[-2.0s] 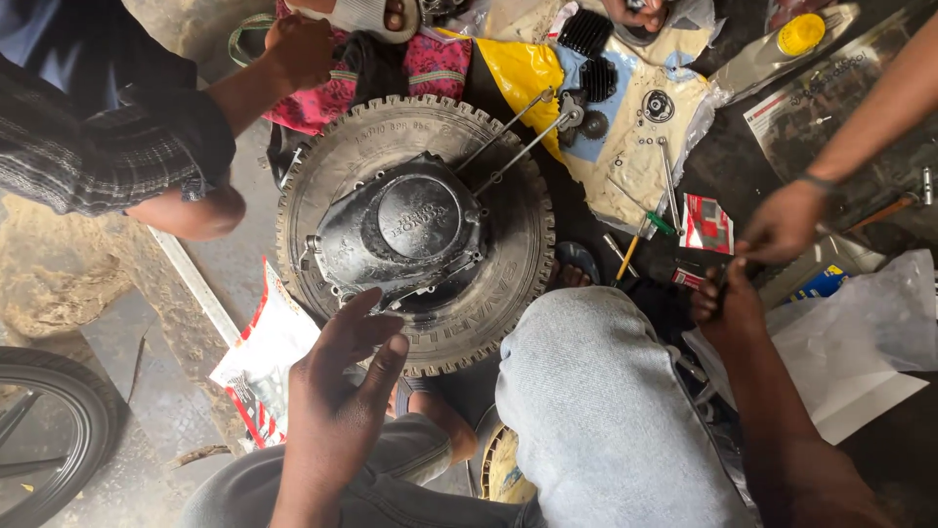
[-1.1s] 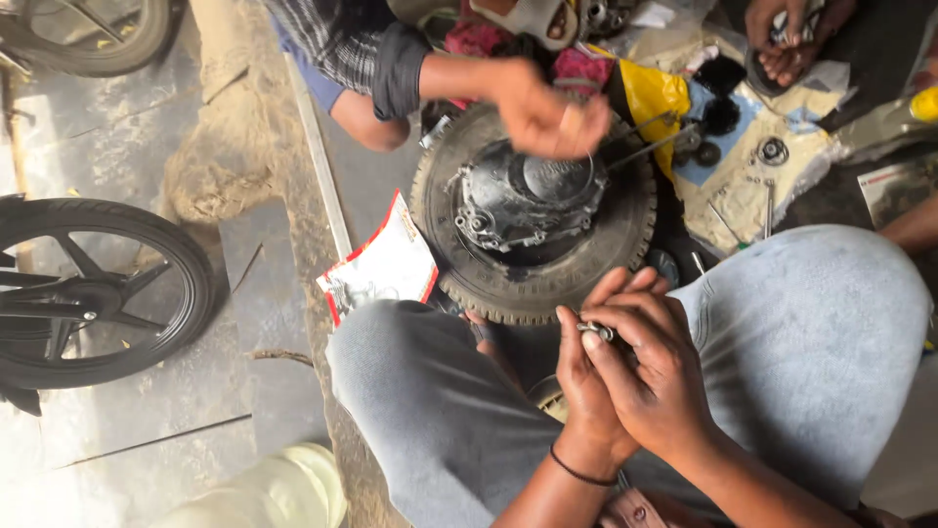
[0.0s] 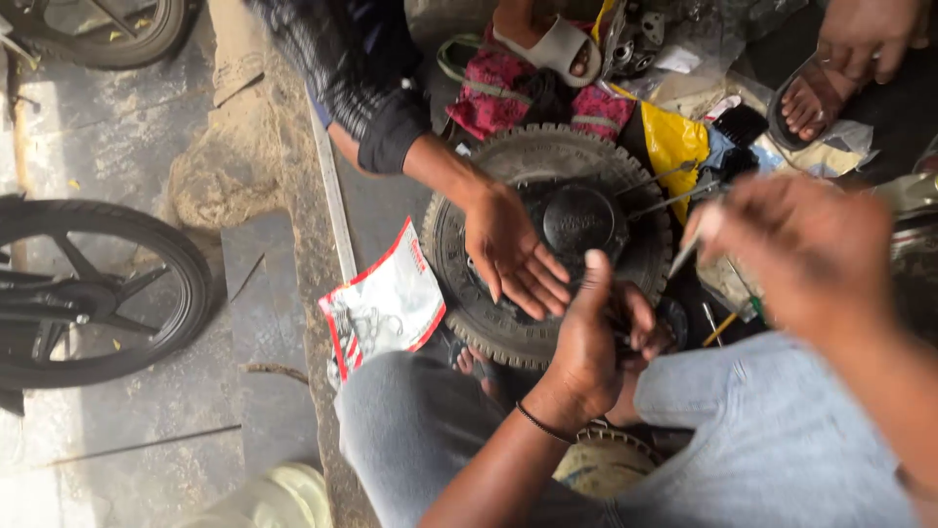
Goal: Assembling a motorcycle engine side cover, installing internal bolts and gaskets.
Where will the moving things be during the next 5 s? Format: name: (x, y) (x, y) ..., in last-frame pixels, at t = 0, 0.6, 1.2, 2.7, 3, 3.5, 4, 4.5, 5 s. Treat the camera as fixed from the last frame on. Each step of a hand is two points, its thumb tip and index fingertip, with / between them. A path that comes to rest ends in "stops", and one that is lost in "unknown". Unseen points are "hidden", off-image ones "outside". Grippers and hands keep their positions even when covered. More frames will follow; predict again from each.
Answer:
bunch of steel bolts: (623, 330) hidden hidden (637, 265) (598, 244) (589, 234) (587, 238) stops
long steel bolt: (684, 254) (626, 149) (623, 153) (671, 205) (656, 179) (626, 186) (607, 178) (625, 191) (610, 191)
left hand: (580, 255)/(640, 315) (663, 269)/(657, 340) (575, 214)/(628, 239) (617, 207)/(673, 267) (579, 199)/(619, 238) (564, 197)/(604, 226) (562, 200)/(607, 226) (564, 201)/(609, 230) (550, 200)/(616, 219)
right hand: (704, 220)/(713, 212) (632, 144)/(639, 133) (634, 151)/(636, 145) (697, 172)/(681, 178) (662, 189)/(653, 180) (637, 187)/(634, 185) (623, 175)/(618, 181) (628, 192)/(631, 192) (621, 195)/(615, 190)

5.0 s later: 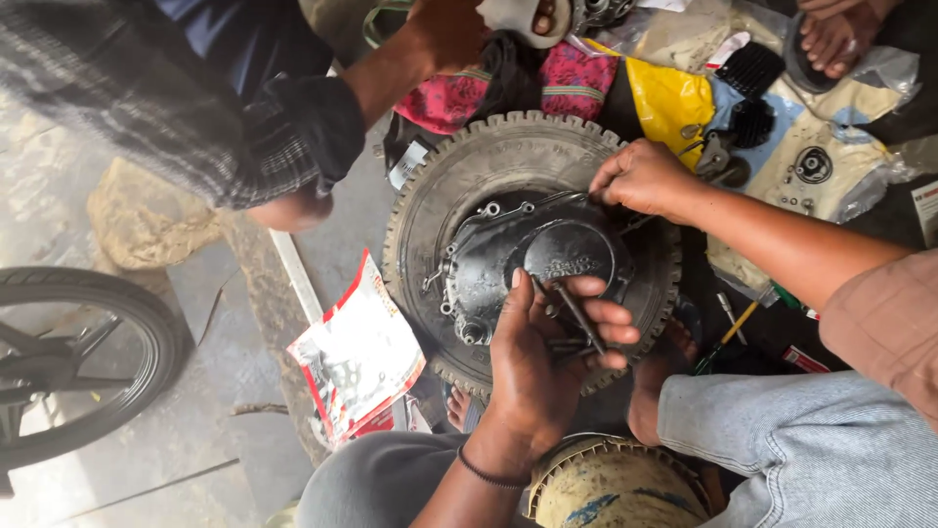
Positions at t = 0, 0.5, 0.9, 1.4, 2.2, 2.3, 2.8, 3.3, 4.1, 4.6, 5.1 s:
bunch of steel bolts: (569, 323) (581, 344) (591, 312) (610, 343) (614, 343) (615, 343) (590, 379) (611, 360) (559, 319) (585, 324) hidden
steel bolt: hidden hidden (573, 273) (555, 206) (558, 201) (557, 200) hidden hidden hidden hidden hidden
steel bolt: hidden hidden hidden hidden hidden hidden hidden (627, 339) (644, 234) (652, 239) (625, 231)
left hand: (509, 273)/(597, 286) (523, 276)/(617, 301) (598, 303)/(628, 323) (630, 344)/(654, 370) (636, 348)/(662, 371) (637, 349)/(664, 372) (576, 316)/(633, 350) (584, 279)/(656, 312) (552, 268)/(584, 282) (580, 266)/(616, 281) (561, 285)/(577, 277)
right hand: (603, 200)/(595, 192) (572, 309)/(557, 293) (578, 236)/(564, 248) (567, 202)/(558, 195) (569, 214)/(567, 196) (565, 212)/(569, 196) (575, 170)/(587, 165) (624, 312)/(610, 284) (656, 230)/(659, 218) (673, 246)/(678, 239) (631, 238)/(632, 219)

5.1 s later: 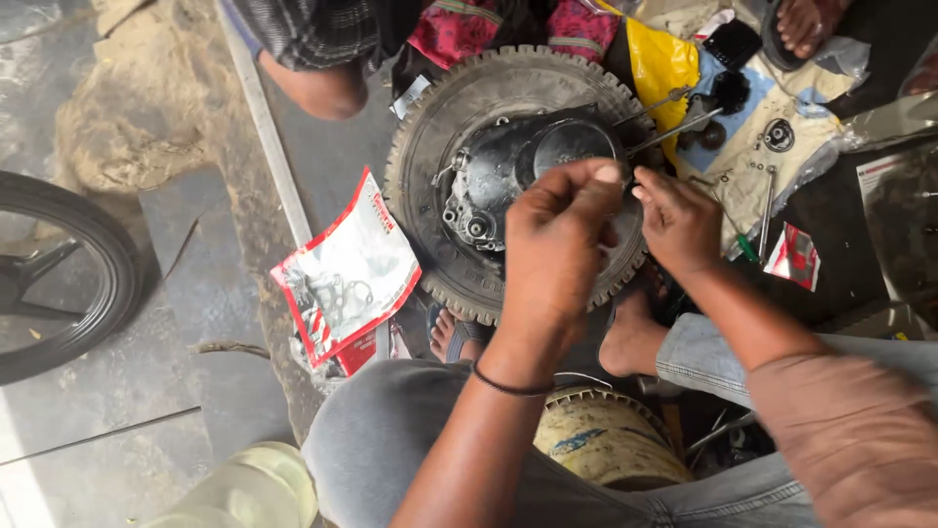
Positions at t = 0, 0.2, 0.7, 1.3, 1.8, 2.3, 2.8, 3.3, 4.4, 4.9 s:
steel bolt: hidden hidden (628, 201) (606, 212) (606, 210) (614, 211) (560, 242) hidden (518, 126) (474, 164)
left hand: (610, 174)/(619, 174) (588, 190)/(601, 191) (624, 202)/(618, 183) (572, 152)/(573, 166) (596, 162)/(598, 175) (596, 157)/(603, 166) (442, 158)/(457, 161) (372, 159)/(395, 158) (336, 212)/(336, 198) (321, 196)/(326, 186)
right hand: (636, 188)/(639, 169) (647, 212)/(661, 155) (643, 215)/(637, 187) (616, 218)/(620, 209) (606, 212)/(619, 214) (608, 219)/(616, 212) (574, 236)/(579, 233) (516, 237)/(529, 228) (534, 120)/(534, 111) (481, 159)/(481, 153)

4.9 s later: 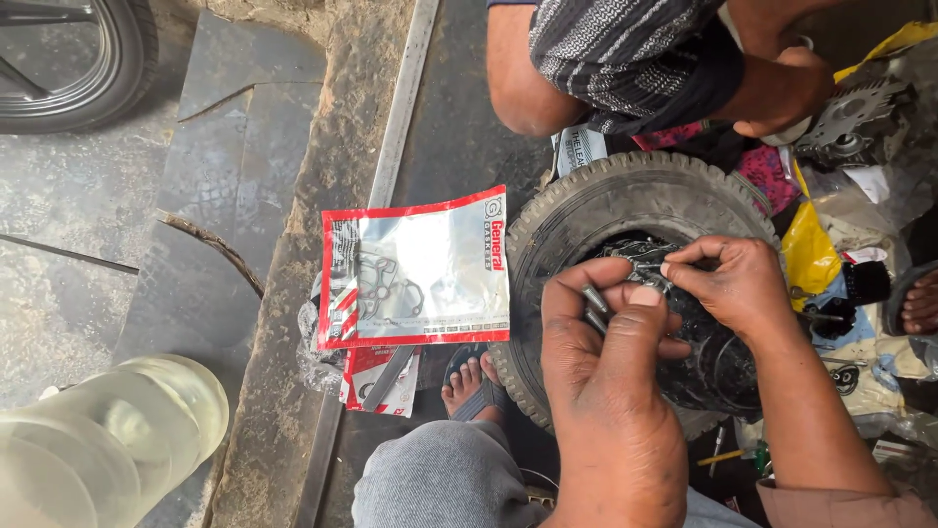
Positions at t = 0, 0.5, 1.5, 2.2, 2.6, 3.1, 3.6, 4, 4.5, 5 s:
bunch of steel bolts: (596, 309) (615, 304) (779, 383) (815, 432) (831, 455) (831, 456) (830, 406) (859, 439) hidden hidden
steel bolt: (652, 267) (660, 265) (685, 394) hidden hidden hidden hidden hidden hidden hidden
steel bolt: hidden hidden hidden hidden hidden (826, 461) (741, 390) (732, 393) (765, 408) (768, 374)
left hand: (644, 294)/(625, 269) (674, 288)/(653, 266) (806, 331)/(805, 295) (835, 337)/(835, 317) (837, 406)/(870, 406) (833, 396)/(876, 406) (851, 357)/(876, 345) (877, 374)/(904, 366) (805, 353)/(825, 348) (752, 337)/(749, 332)
right hand: (667, 269)/(667, 261) (671, 266)/(670, 258) (690, 404)/(694, 399) (694, 399)/(696, 405) (856, 516)/(893, 492) (853, 473)/(867, 464) (753, 400)/(760, 399) (735, 392)/(752, 401) (764, 428)/(778, 422) (765, 411)/(752, 405)

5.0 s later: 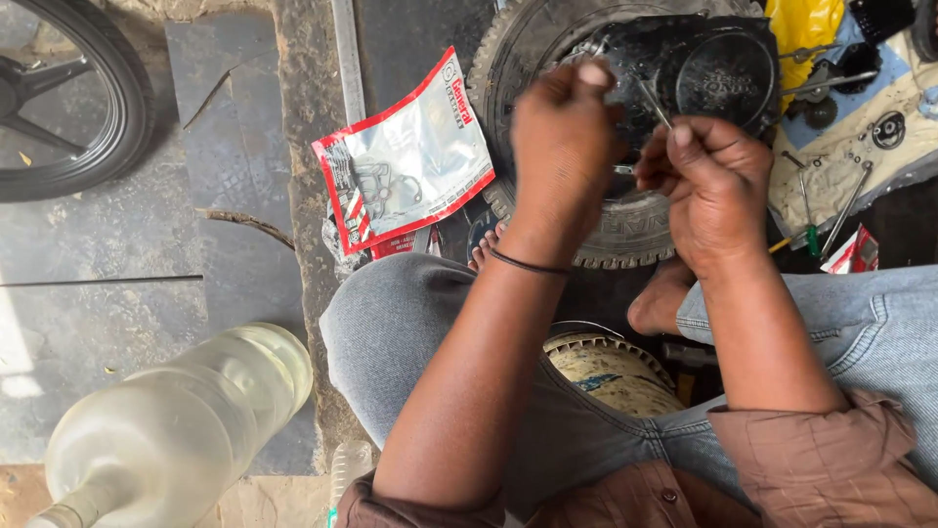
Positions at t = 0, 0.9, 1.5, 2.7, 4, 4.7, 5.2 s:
steel bolt: hidden hidden hidden hidden (748, 40) (588, 42) (604, 42)
left hand: (605, 65)/(619, 71) (573, 70)/(558, 23) (540, 107)/(528, 111) (538, 121)/(523, 124) (549, 118)/(546, 113) (530, 94)/(531, 76) (537, 95)/(537, 75)
right hand: (664, 140)/(653, 142) (598, 180)/(598, 191) (588, 198)/(597, 214) (836, 100)/(849, 113) (778, 19)/(780, 9) (596, 24)/(602, 18) (611, 33)/(617, 26)

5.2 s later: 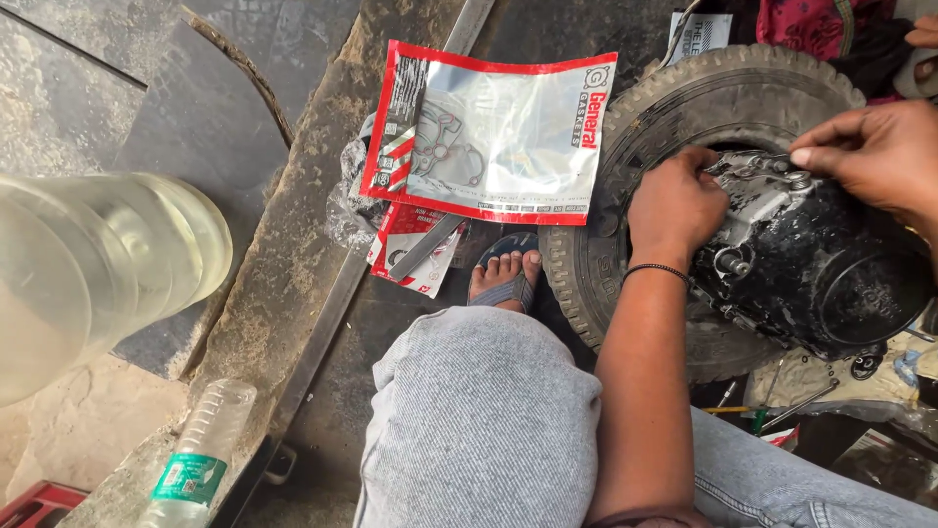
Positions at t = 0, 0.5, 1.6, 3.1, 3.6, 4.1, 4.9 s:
left hand: (706, 176)/(712, 154) (697, 175)/(702, 156) (687, 135)/(659, 97) (797, 292)/(784, 234) (878, 367)/(876, 289) (902, 461)/outside (817, 404)/(811, 371)
right hand: (793, 155)/(800, 151) (841, 167)/(848, 167) (694, 498)/(713, 498) outside unknown

